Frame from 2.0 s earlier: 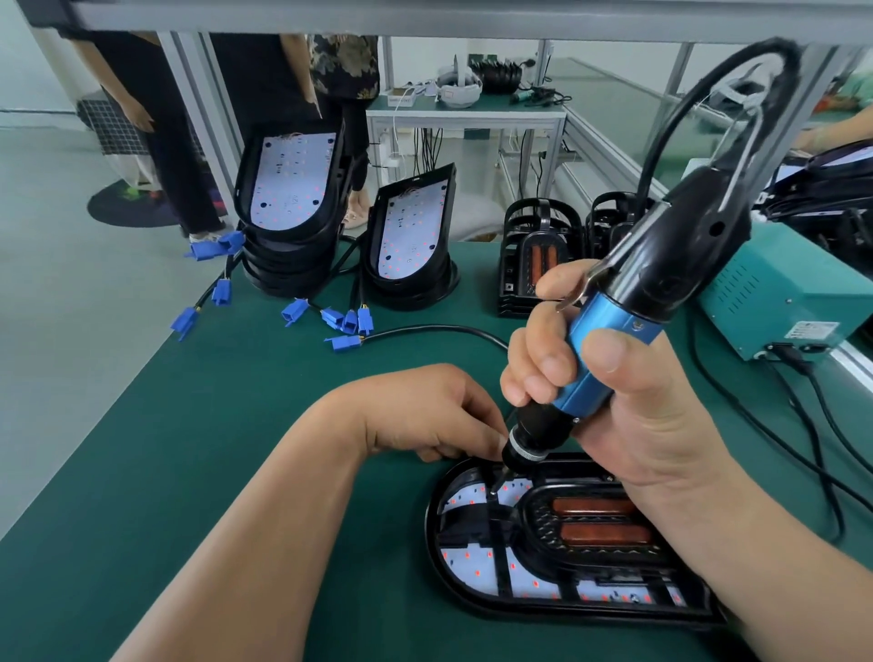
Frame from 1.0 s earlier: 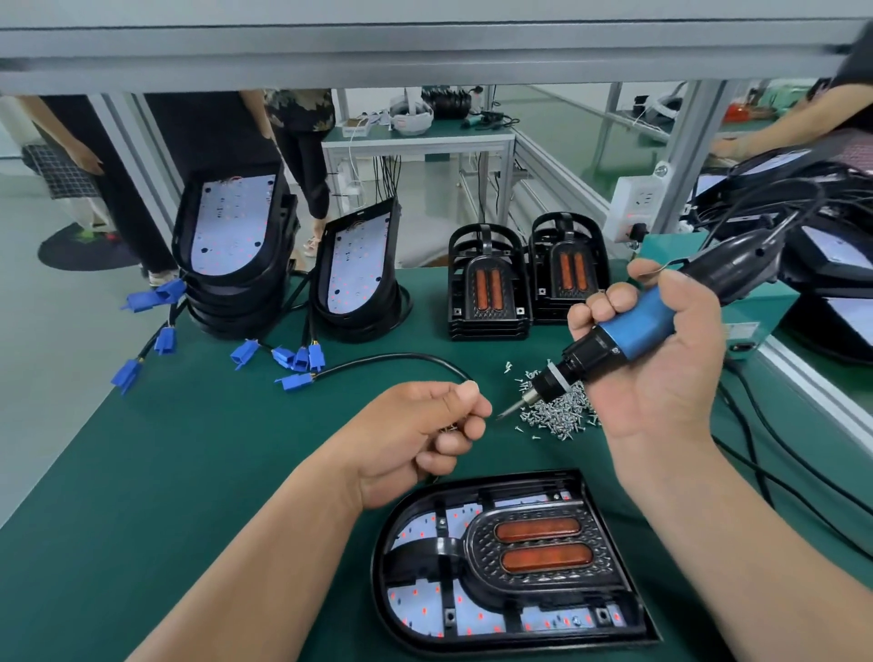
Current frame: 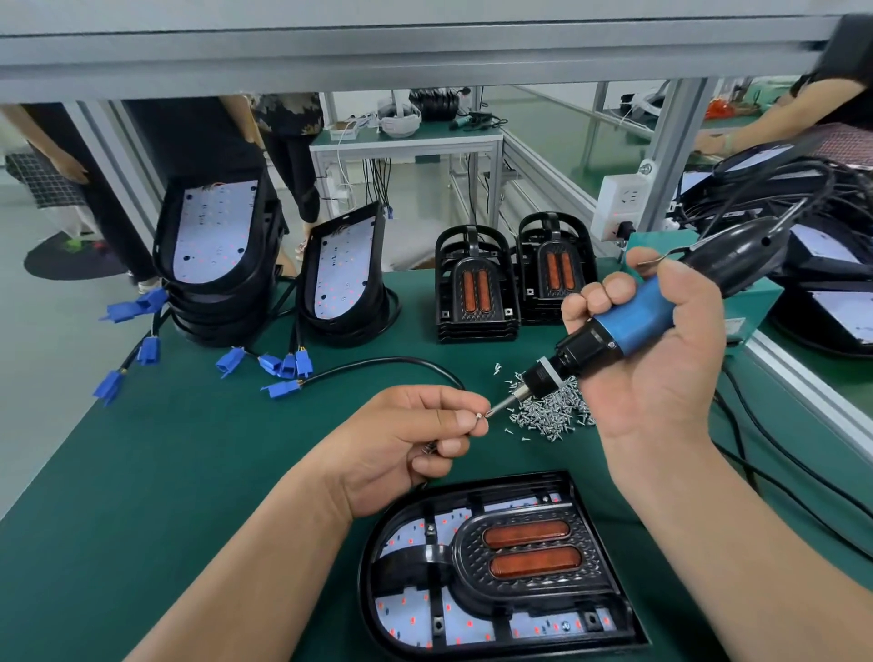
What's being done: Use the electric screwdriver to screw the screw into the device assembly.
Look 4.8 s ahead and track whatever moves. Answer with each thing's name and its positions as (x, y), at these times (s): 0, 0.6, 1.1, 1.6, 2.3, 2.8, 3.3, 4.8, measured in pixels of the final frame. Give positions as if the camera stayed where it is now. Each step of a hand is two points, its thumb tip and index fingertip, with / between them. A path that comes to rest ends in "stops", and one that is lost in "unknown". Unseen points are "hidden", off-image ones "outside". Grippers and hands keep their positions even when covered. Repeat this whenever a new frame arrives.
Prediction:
blue and black electric screwdriver: (641, 317) (634, 320) (626, 317) (621, 323) (680, 336) (752, 392) (752, 402) (727, 405)
small silver screw: (480, 415) (482, 420) (478, 420) (474, 415) (525, 452) (587, 587) (592, 614) (595, 609)
left hand: (475, 431)/(487, 416) (478, 435)/(488, 420) (474, 436)/(477, 419) (470, 433)/(473, 413) (491, 458)/(493, 468) (504, 488)/(496, 491) (504, 488)/(494, 488) (510, 480)/(491, 490)
right hand: (642, 268)/(628, 264) (637, 271)/(622, 268) (621, 267)/(612, 278) (621, 279)/(609, 293) (685, 284)/(659, 296) (747, 338)/(702, 333) (734, 365)/(682, 349) (680, 404)/(621, 364)

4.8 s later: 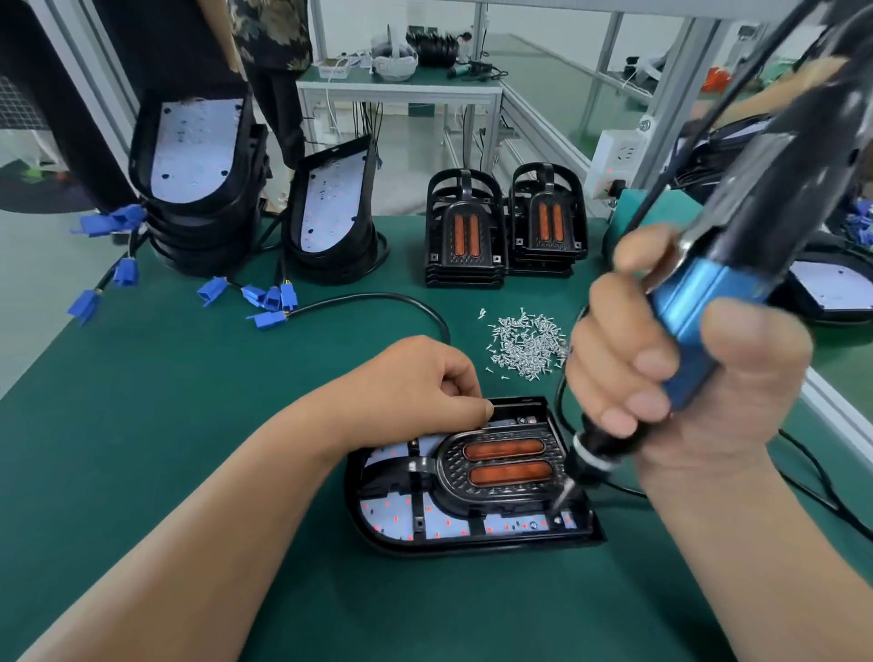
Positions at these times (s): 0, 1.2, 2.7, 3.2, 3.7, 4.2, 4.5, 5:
blue and black electric screwdriver: (698, 307) (598, 264) (610, 251) (605, 263) (540, 282) (528, 289) (514, 290) (505, 288)
black device assembly with orange strips: (472, 478) (480, 452) stops
small silver screw: hidden (428, 340) (463, 350) (456, 406) (454, 475) (449, 489) (447, 495) (444, 495)
left hand: (488, 408)/(469, 416) (430, 318)/(449, 336) (450, 358)/(455, 341) (459, 369)/(440, 389) (462, 384)/(457, 390) (464, 387)/(447, 400) stops
right hand: (657, 305)/(605, 275) (592, 220)/(587, 224) (619, 204)/(605, 219) (594, 216)/(592, 213) (510, 270)/(504, 245) (506, 284)/(484, 255) (480, 299)/(467, 268) (481, 311)/(440, 275)

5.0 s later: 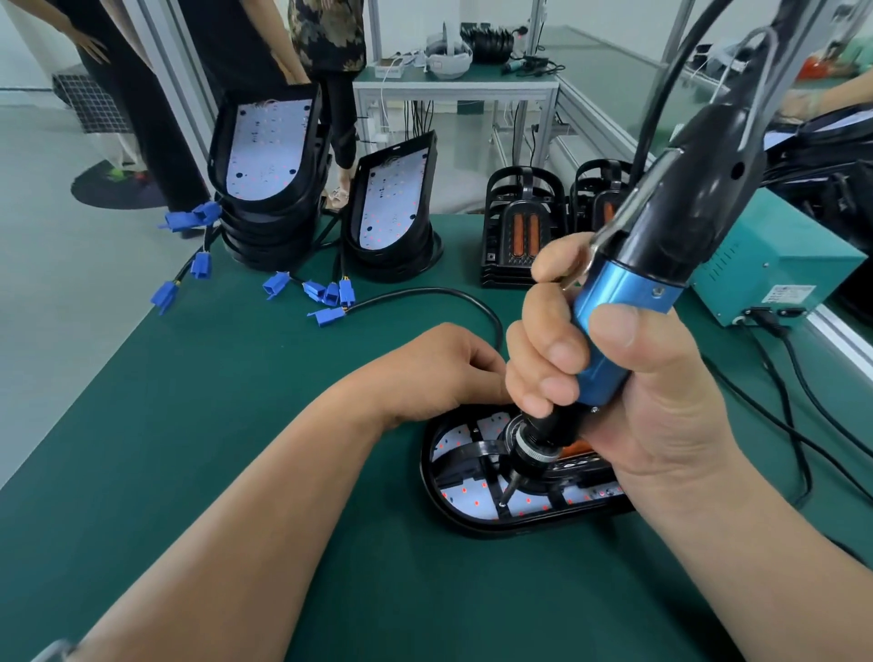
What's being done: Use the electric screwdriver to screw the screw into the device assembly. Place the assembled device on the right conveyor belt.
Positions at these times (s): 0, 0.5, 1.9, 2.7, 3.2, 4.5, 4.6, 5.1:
blue and black electric screwdriver: (628, 298) (720, 271) (711, 338) (735, 318) stops
black device assembly with orange strips: (535, 460) (547, 467) (523, 454) (508, 448) (526, 412) (524, 295) (508, 298) (496, 303)
left hand: (526, 400)/(506, 408) (529, 399)/(512, 413) (526, 395)/(487, 393) (501, 392)/(474, 403) (510, 352)/(496, 365) (438, 255)/(465, 298) (444, 266)/(481, 277) (453, 292)/(485, 280)
right hand: (573, 318)/(521, 277) (656, 278)/(576, 227) (668, 309)/(713, 336) (509, 319)/(496, 323) (555, 307)/(529, 319) (564, 273)/(518, 269) (554, 276)/(502, 276) (540, 286)/(490, 287)

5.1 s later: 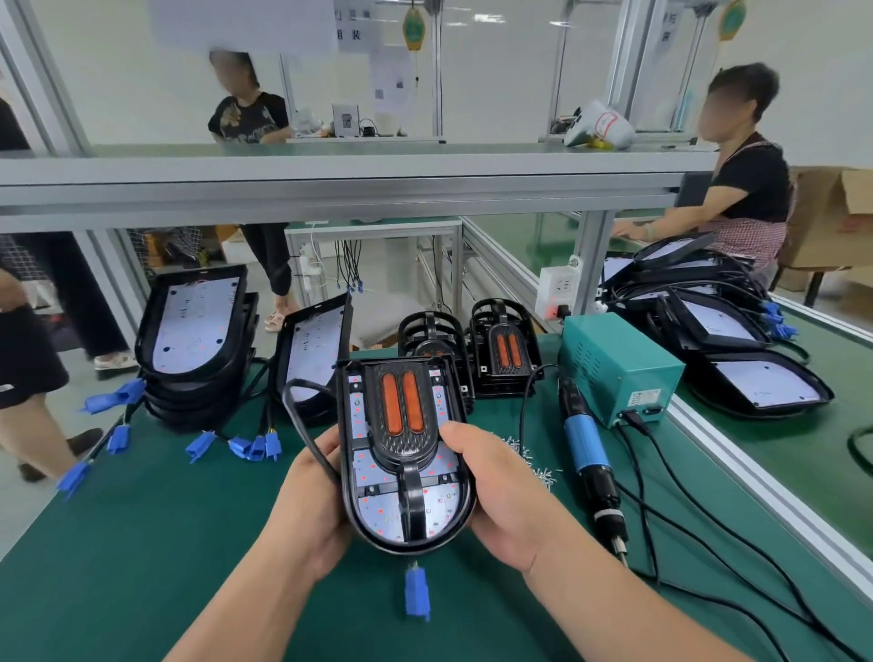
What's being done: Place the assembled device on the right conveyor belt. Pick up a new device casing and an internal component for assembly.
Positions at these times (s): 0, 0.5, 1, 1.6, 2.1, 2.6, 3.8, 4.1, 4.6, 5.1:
black device assembly with orange strips: (404, 450) (654, 386) outside outside outside outside hidden hidden hidden hidden
black casing with white LED board: (192, 325) (192, 325) (192, 325) (192, 325) (192, 325) (192, 325) (188, 323) (197, 320) (249, 320) (385, 450)
left hand: (369, 440)/(395, 427) (381, 455)/(393, 467) (372, 451)/(387, 463) (372, 447)/(386, 461) (385, 455)/(397, 462) (369, 466)/(377, 443) (345, 453)/(330, 466) (344, 454)/(329, 466) (312, 434)/(325, 424) (284, 400)/(335, 426)
right hand: (439, 429)/(400, 434) (668, 383)/(612, 370) outside outside outside (638, 392)/(632, 377) (217, 321)/(245, 325) (238, 324)/(256, 305) (291, 349)/(306, 357) (405, 486)/(429, 499)

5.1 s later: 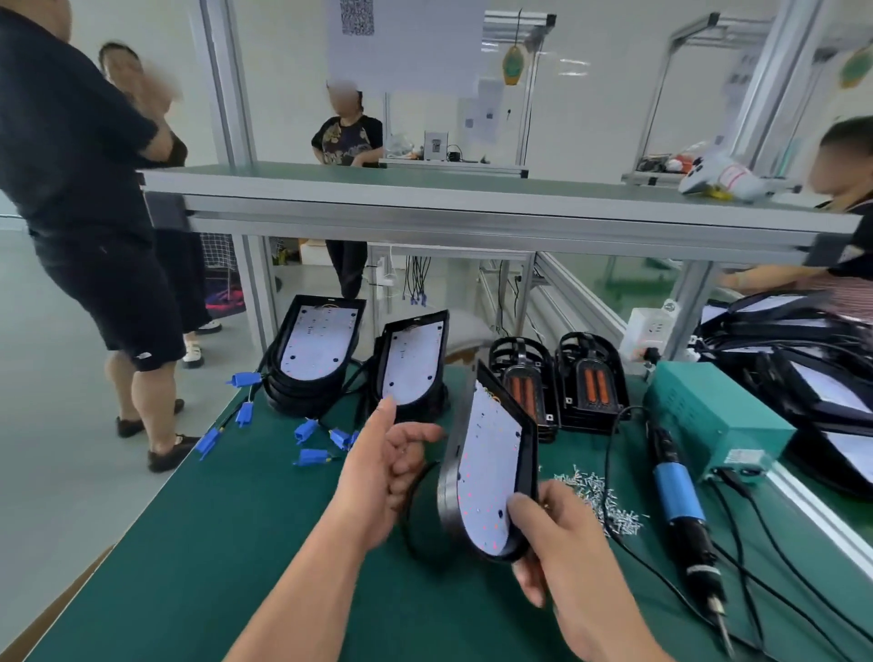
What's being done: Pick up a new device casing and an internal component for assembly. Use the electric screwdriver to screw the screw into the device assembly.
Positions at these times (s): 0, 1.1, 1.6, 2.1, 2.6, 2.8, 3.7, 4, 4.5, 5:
blue and black electric screwdriver: (678, 494) (678, 494) (678, 494) (678, 494) (678, 494) (678, 494) (678, 494) (679, 495) (717, 476) (705, 428)
black casing with white LED board: (488, 464) (505, 606) (506, 606) (505, 608) (507, 616) (509, 617) (528, 636) (528, 623) stops
black insert frame with orange strips: (524, 382) (521, 385) (535, 378) (543, 488) (511, 595) (513, 599) (530, 623) (530, 605) stops
left hand: (401, 403)/(438, 434) (508, 521)/(439, 514) (516, 520)/(458, 533) (502, 496)/(505, 516) (499, 489)/(503, 533) (511, 521)/(471, 542) (523, 555)/(520, 555) (508, 510)/(512, 535) (483, 497)/(493, 503) (487, 492)/(501, 506)
right hand: (507, 502)/(525, 519) (555, 397)/(579, 415) (579, 396)/(582, 411) (588, 460)/(584, 463) (533, 527)/(531, 535) (533, 531)/(534, 534) (658, 490)/(687, 481) (659, 514)/(702, 527) (698, 477)/(686, 481) (712, 398)/(681, 409)

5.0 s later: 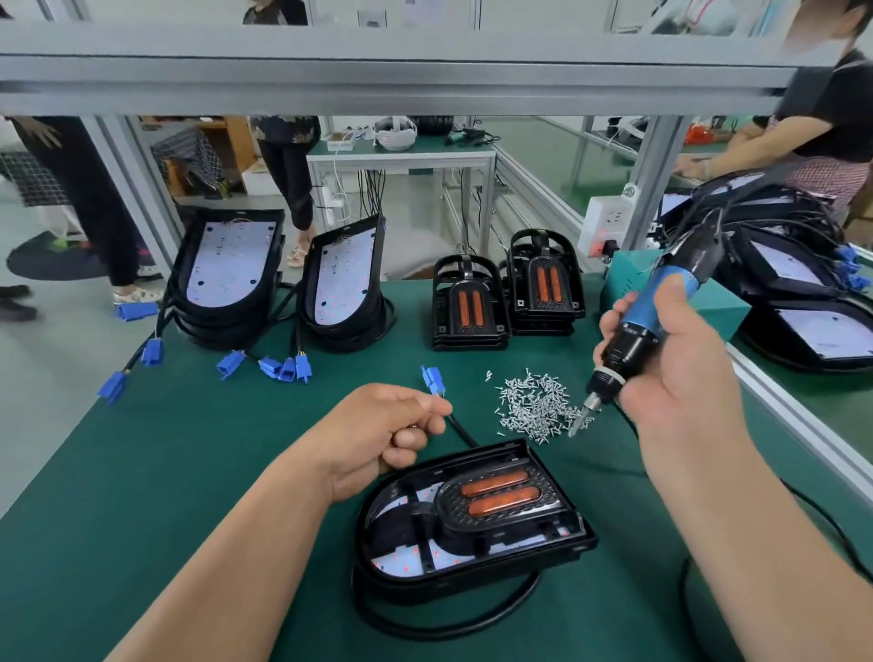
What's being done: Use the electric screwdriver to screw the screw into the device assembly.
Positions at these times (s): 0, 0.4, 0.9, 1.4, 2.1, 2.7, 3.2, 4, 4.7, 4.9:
blue and black electric screwdriver: (655, 311) (614, 324) (631, 334) (604, 341) (593, 348) (588, 345) (584, 348) (618, 332) (602, 327) (593, 328)
small silver screw: hidden hidden hidden (461, 408) (462, 415) (462, 417) (461, 420) (512, 452) stops
left hand: (429, 404)/(445, 417) (437, 391)/(439, 409) (447, 396)/(454, 401) (449, 415)/(454, 410) (452, 422)/(460, 414) (452, 426)/(458, 415) (451, 426)/(463, 409) (476, 452)/(458, 466) stops
right hand: (664, 276)/(631, 294) (610, 282)/(597, 297) (641, 285)/(621, 298) (604, 302)/(615, 302) (594, 307)/(597, 311) (584, 306)/(592, 313) (595, 301)/(585, 318) (628, 282)/(608, 295) (608, 280)/(595, 288) (600, 282)/(586, 287)

